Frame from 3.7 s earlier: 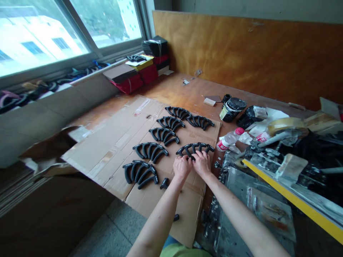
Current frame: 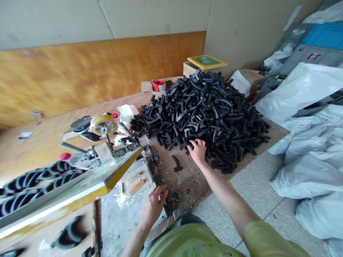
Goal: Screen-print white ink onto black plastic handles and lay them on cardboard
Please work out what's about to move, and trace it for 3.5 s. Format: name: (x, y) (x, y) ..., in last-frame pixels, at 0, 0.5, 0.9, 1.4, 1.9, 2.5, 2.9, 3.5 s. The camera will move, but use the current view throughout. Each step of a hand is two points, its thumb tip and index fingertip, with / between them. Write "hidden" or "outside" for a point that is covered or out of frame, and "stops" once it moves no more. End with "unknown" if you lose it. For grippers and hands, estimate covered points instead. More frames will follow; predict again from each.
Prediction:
yellow-edged screen printing frame: (75, 189) (75, 189) (75, 189) (75, 189) (75, 189) (103, 197) (127, 208) (128, 206)
small wooden squeegee: (104, 153) (104, 153) (104, 153) (104, 153) (104, 153) (104, 153) (114, 165) (122, 192)
black plastic handle: hidden hidden (201, 153) (182, 155) (124, 187) hidden hidden hidden
left hand: (166, 192)/(167, 187) (157, 200)/(159, 196) (160, 202)/(161, 198) (142, 214)/(145, 209) (94, 241)/(102, 230) outside/(30, 226) (81, 236)/(88, 219) (86, 233)/(91, 218)
right hand: (190, 147)/(190, 142) (214, 155)/(219, 148) (200, 155)/(203, 148) (181, 160)/(179, 155) (127, 189)/(124, 189) (139, 170)/(141, 169) (112, 173)/(107, 169) (123, 193)/(119, 197)

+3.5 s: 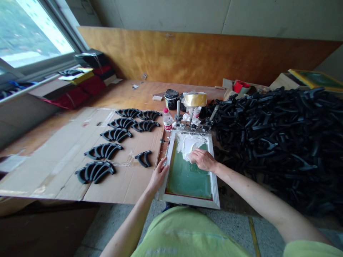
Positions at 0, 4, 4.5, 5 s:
small wooden squeegee: (193, 156) (191, 129) (195, 138) (192, 155)
left hand: (169, 165)/(166, 158) (163, 152)/(167, 153) (168, 166)/(166, 159) (167, 166)/(166, 160)
right hand: (195, 157)/(191, 158) (218, 140)/(215, 136) (195, 140)/(195, 139) (195, 155)/(193, 157)

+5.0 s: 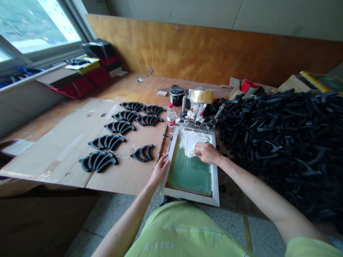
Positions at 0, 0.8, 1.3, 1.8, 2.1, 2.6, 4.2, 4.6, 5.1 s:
yellow-edged screen printing frame: (191, 164) (209, 145) (217, 133) (217, 133) (217, 133) (201, 161) (214, 136) (218, 132) (218, 132)
small wooden squeegee: (196, 151) (198, 119) stops
black plastic handle: hidden hidden (174, 165) (132, 160) (134, 158) (133, 161) stops
black plastic handle: hidden hidden hidden (219, 153) (193, 151) hidden (195, 151) (173, 164) (127, 167)
left hand: (169, 161)/(168, 155) (166, 130)/(170, 128) (174, 163)/(180, 169) (135, 160)/(139, 168) (146, 148)/(146, 155) (163, 141)/(170, 143) (162, 122)/(171, 125) (175, 164)/(181, 169) (128, 166)/(137, 171)
right hand: (198, 153)/(195, 154) (221, 133)/(220, 131) (191, 165)/(186, 164) (223, 159)/(219, 156) (197, 153)/(194, 152) unknown

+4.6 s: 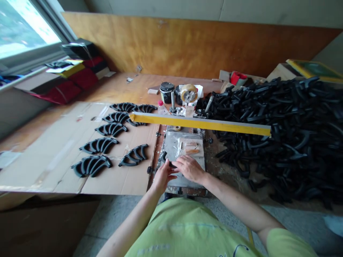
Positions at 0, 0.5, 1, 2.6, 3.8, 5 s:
yellow-edged screen printing frame: (198, 123) (198, 123) (198, 123) (198, 123) (190, 152) (184, 159)
small wooden squeegee: (189, 112) (189, 112) (189, 112) (189, 112) (189, 112) (187, 143)
black plastic handle: (144, 151) (144, 151) (144, 151) (148, 130) stops
black plastic handle: (138, 153) (138, 153) (138, 153) (143, 131) stops
black plastic handle: (133, 156) (133, 156) (133, 156) (136, 130) stops
black plastic handle: (126, 161) (126, 161) (126, 161) (129, 131) stops
black plastic handle: (167, 161) (123, 168) (123, 168) (126, 135) stops
left hand: (168, 160)/(175, 164) (123, 167)/(132, 171) (127, 167)/(130, 170) (130, 136)/(131, 137) (155, 136)/(162, 137) (165, 154)/(164, 150)
right hand: (177, 164)/(175, 162) (216, 151)/(221, 153) (193, 149)/(188, 147) (133, 137)/(133, 137) (213, 139)/(209, 136) (190, 147)/(186, 148)

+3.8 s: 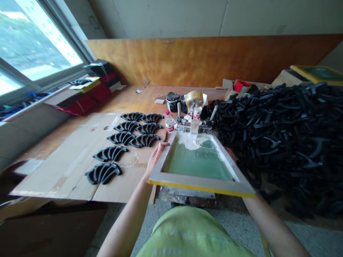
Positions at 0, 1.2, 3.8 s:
yellow-edged screen printing frame: (197, 161) (191, 167) (195, 165)
small wooden squeegee: (195, 127) (193, 150) (196, 126)
left hand: (163, 145)/(169, 145) (172, 162)/(170, 158) (163, 151)/(169, 151)
right hand: (219, 147)/(215, 143) (196, 154)/(192, 156) (216, 139)/(213, 138)

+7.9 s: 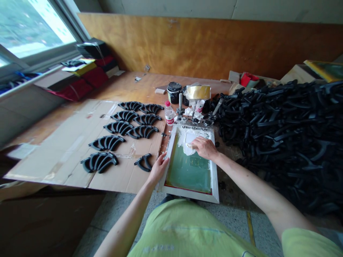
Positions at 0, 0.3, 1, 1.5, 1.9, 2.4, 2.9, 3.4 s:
yellow-edged screen printing frame: (190, 163) (191, 164) (208, 133) (205, 131) (205, 131) (209, 129) (192, 163) (191, 163)
small wooden squeegee: (194, 146) (193, 143) (197, 115) (197, 115) (197, 115) (197, 115) (195, 128) (196, 150)
black plastic handle: hidden hidden (194, 149) (135, 172) stops
black plastic handle: hidden hidden hidden hidden (204, 146) (192, 149) hidden hidden
left hand: (169, 159)/(167, 154) (169, 158)/(167, 152) (166, 129)/(174, 131) (138, 170)/(145, 177) unknown
right hand: (197, 148)/(193, 149) (193, 145)/(189, 141) (199, 151)/(199, 146) (230, 164)/(225, 163) (210, 150)/(207, 145) (193, 152)/(189, 149) (199, 132)/(199, 124) (198, 151)/(195, 154)

